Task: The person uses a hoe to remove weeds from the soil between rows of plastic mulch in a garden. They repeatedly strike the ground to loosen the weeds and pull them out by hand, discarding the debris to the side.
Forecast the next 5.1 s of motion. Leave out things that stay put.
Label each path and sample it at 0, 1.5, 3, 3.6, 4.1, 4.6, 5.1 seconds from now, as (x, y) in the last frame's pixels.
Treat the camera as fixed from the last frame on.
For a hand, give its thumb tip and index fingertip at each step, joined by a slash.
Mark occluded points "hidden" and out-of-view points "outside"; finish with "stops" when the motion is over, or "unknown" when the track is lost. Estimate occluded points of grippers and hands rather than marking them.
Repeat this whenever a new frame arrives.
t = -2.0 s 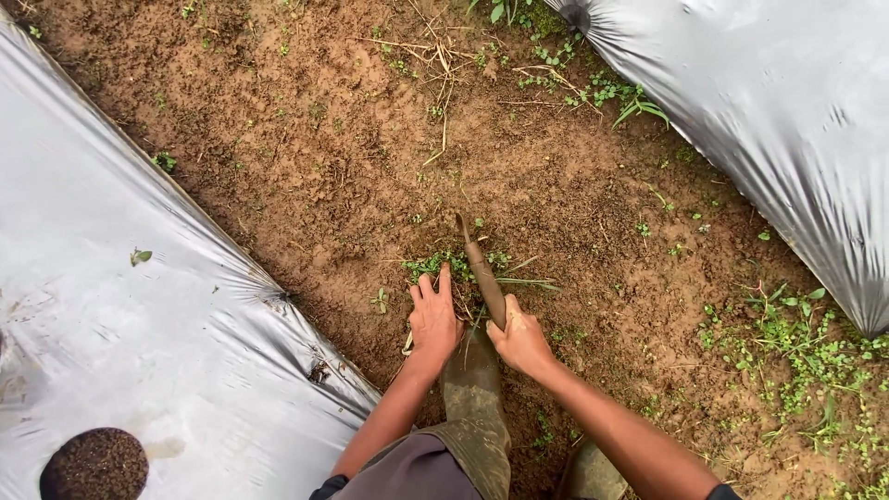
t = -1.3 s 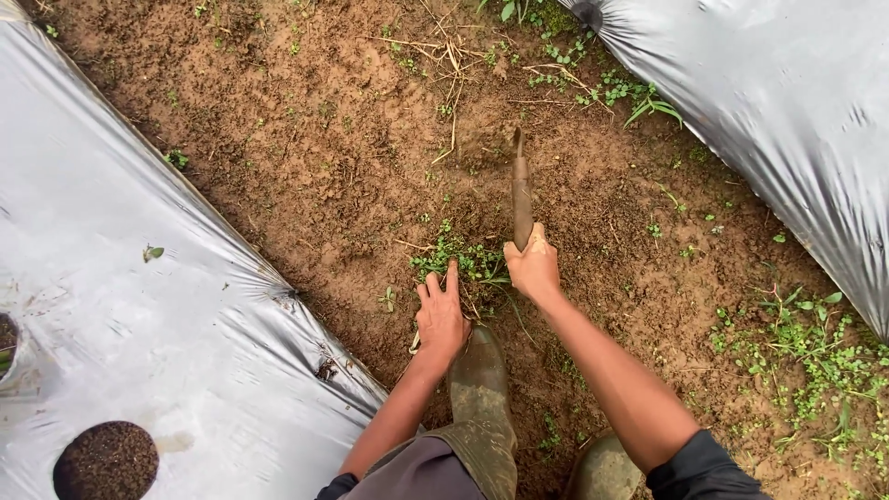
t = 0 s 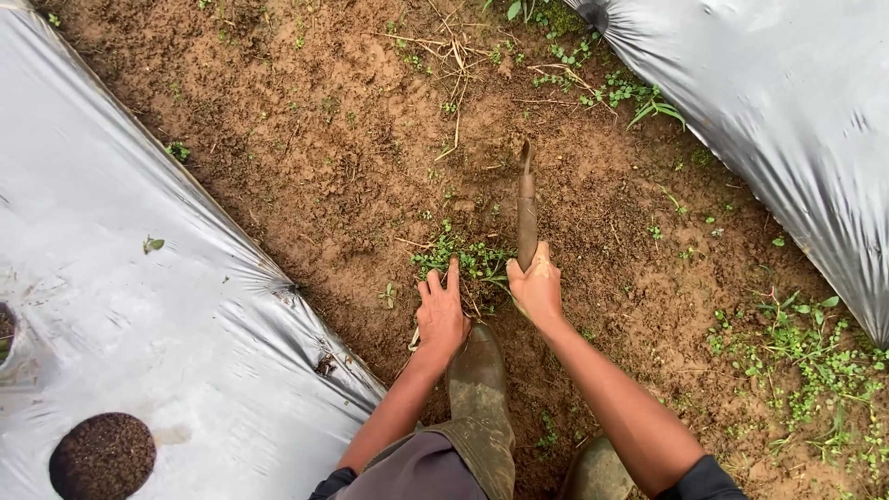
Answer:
small hand hoe with wooden handle: (526, 203) (508, 137) (509, 155) (515, 175) (503, 263) (507, 286) (517, 299)
clump of small leafy weeds: (461, 258) (462, 256) (461, 259) (459, 258) (462, 266) (475, 280) (482, 288)
left hand: (451, 321)/(451, 263) (445, 317)/(450, 262) (450, 321)/(449, 264) (459, 324)/(447, 268) (462, 322)/(445, 266) (456, 312)/(458, 249) (462, 316)/(468, 258)
right hand: (504, 268)/(520, 260) (497, 203)/(511, 193) (502, 225)/(515, 210) (502, 235)/(513, 230) (506, 328)/(510, 318) (500, 354)/(519, 334) (504, 371)/(526, 347)

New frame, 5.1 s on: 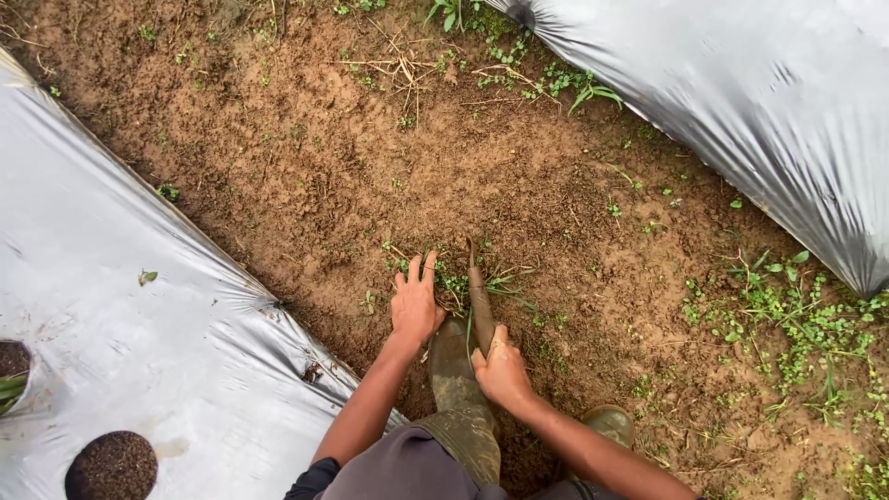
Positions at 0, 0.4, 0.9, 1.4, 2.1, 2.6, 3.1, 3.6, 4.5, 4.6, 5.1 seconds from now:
small hand hoe with wooden handle: (478, 289) (519, 289) outside hidden hidden hidden hidden hidden hidden hidden hidden
clump of small leafy weeds: (450, 283) (483, 279) outside hidden hidden hidden hidden hidden hidden hidden hidden
left hand: (431, 311)/(432, 256) (465, 298)/(469, 249) outside unknown
right hand: (469, 358)/(492, 335) (515, 348)/(538, 330) outside unknown

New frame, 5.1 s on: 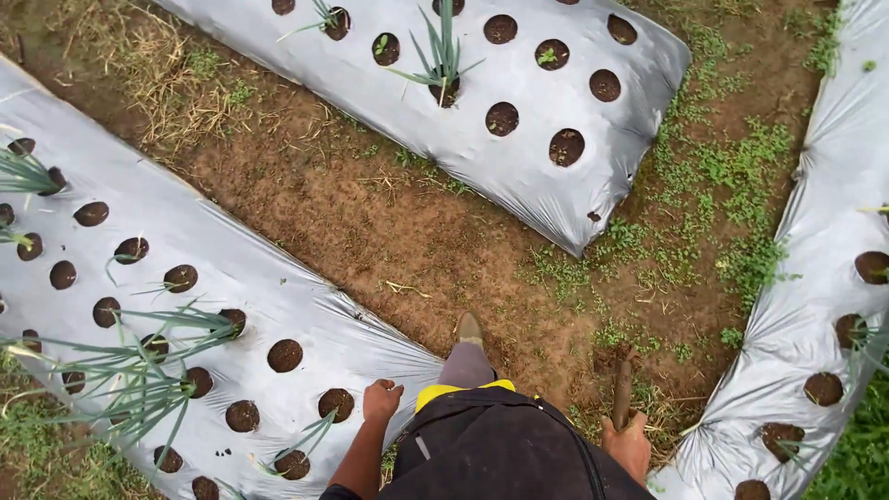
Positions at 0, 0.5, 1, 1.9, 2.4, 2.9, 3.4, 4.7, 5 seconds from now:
small hand hoe with wooden handle: (624, 379) (596, 319) (557, 249) (513, 213) (441, 190) (445, 213) (389, 129) (362, 203) (377, 197)
left hand: (402, 385)/(394, 384) (375, 371)/(375, 379) (394, 381)/(401, 395) (373, 364)/(379, 377) (262, 325)/(264, 329) (239, 273)/(242, 285) (211, 192)/(207, 196) (237, 76)/(237, 73) (319, 139)/(319, 135)
right hand: (603, 419)/(627, 418) (585, 351)/(611, 357) (559, 274)/(584, 273) (513, 232)/(537, 229) (435, 210)/(464, 208) (429, 223)/(454, 227) (381, 145)/(402, 156) (325, 207)/(338, 228) (346, 201)/(349, 213)

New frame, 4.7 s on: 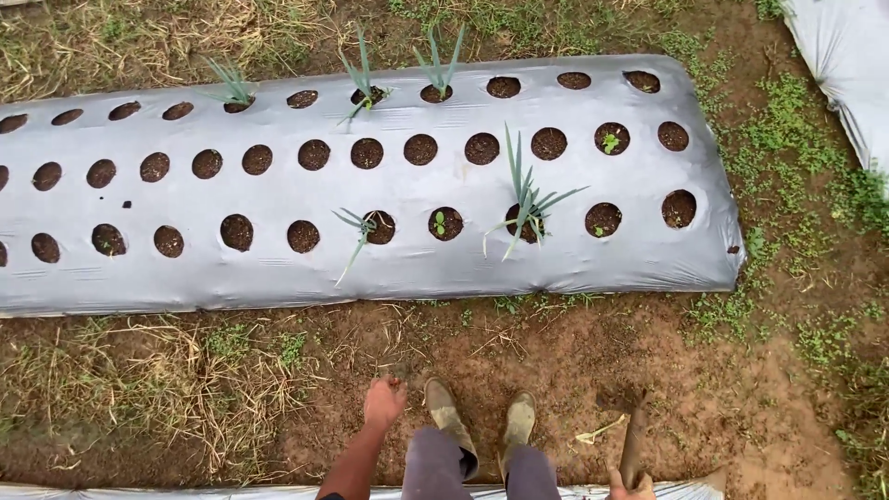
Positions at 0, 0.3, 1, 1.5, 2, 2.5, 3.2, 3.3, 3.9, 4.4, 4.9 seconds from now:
small hand hoe with wooden handle: (636, 428) (636, 405) (605, 357) (602, 360) (592, 332) (580, 334) (544, 342) (555, 338) (556, 337) (556, 338) (573, 340)
tuft of grassy weeds: (545, 300) (545, 300) (545, 300) (597, 316) (564, 326) (557, 327) (550, 328) (548, 328) (540, 326) stops
left hand: (406, 386)/(392, 378) (495, 374)/(479, 366) (575, 304)/(584, 298) (579, 298)/(578, 300) (538, 326)/(539, 324) (535, 324)/(536, 322) (534, 324)/(531, 320) (531, 323)/(530, 322) (523, 321)/(523, 320) stops
right hand: (609, 464)/(636, 476) (617, 438)/(623, 445) (580, 370)/(586, 375) (575, 372)/(580, 376) (570, 341)/(572, 344) (559, 346)/(563, 349) (531, 365)/(535, 363) (536, 358)/(542, 359) (535, 356)/(542, 358) (533, 354)/(543, 356) (551, 351)/(553, 353)

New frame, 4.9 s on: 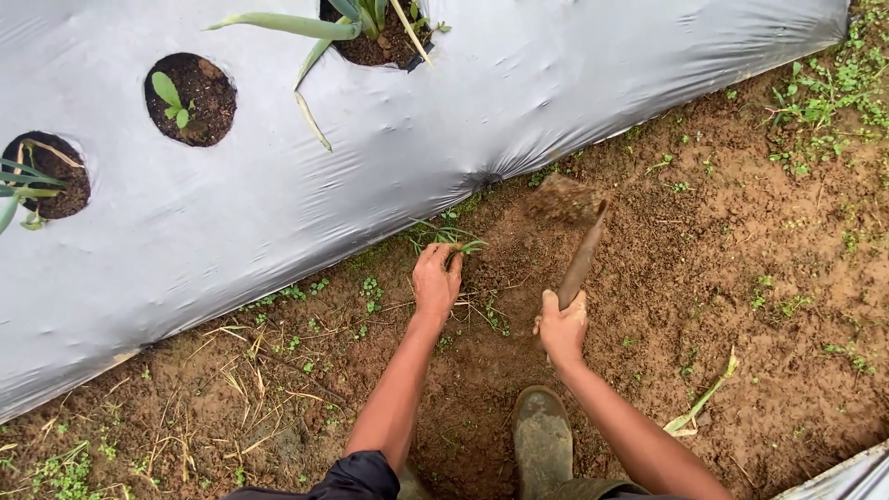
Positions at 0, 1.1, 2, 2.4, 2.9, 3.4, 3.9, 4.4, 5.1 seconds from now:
small hand hoe with wooden handle: (586, 251) (564, 241) (499, 249) (488, 253) (488, 249) (491, 259) (541, 241) (518, 265) (533, 333)
tuft of grassy weeds: (463, 246) (445, 238) (447, 256) (436, 257) (434, 254) (433, 252) (464, 279) (477, 308) (493, 334)
left hand: (456, 256)/(460, 251) (443, 248)/(441, 242) (442, 262)/(447, 257) (440, 263)/(438, 260) (438, 262)/(438, 259) (431, 264)/(433, 259) (456, 284)/(462, 279) (490, 318)/(477, 307) (500, 342)/(486, 303)
right hand: (547, 296)/(554, 296) (527, 280)/(547, 278) (508, 299)/(523, 292) (520, 284)/(529, 266) (523, 281)/(529, 267) (519, 311)/(529, 300) (522, 300)/(536, 294) (512, 328)/(522, 320) (540, 397)/(553, 373)

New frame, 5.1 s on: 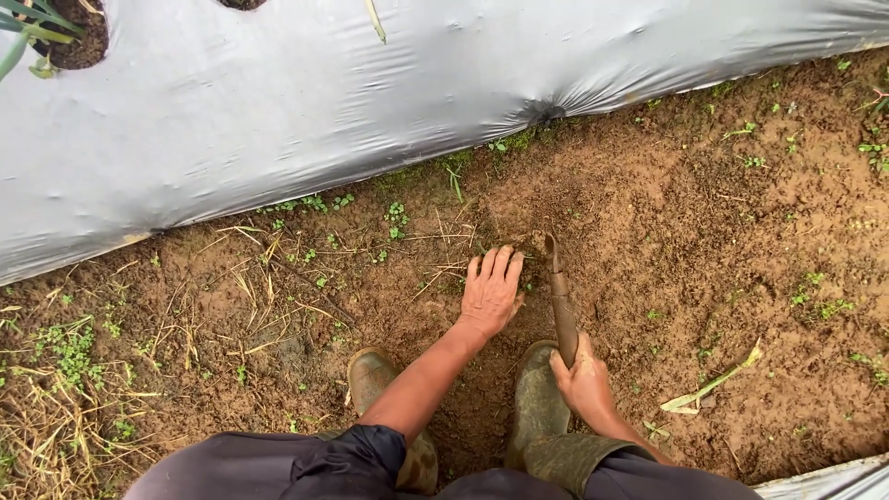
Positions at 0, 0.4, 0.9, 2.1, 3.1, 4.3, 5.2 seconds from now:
small hand hoe with wooden handle: (560, 292) (636, 248) (602, 286) (512, 262) (494, 299) (524, 259) (507, 294)
left hand: (522, 295)/(517, 253) (520, 302)/(517, 264) (513, 307)/(509, 263) (438, 323)/(422, 287) (450, 322)/(448, 274) (455, 331)/(461, 279) (437, 332)/(448, 298)
right hand: (555, 356)/(571, 335) (595, 304)/(606, 304) (573, 345)/(585, 340) (507, 328)/(521, 319) (501, 367)/(518, 341) (519, 327)/(532, 316) (513, 361)/(527, 341)

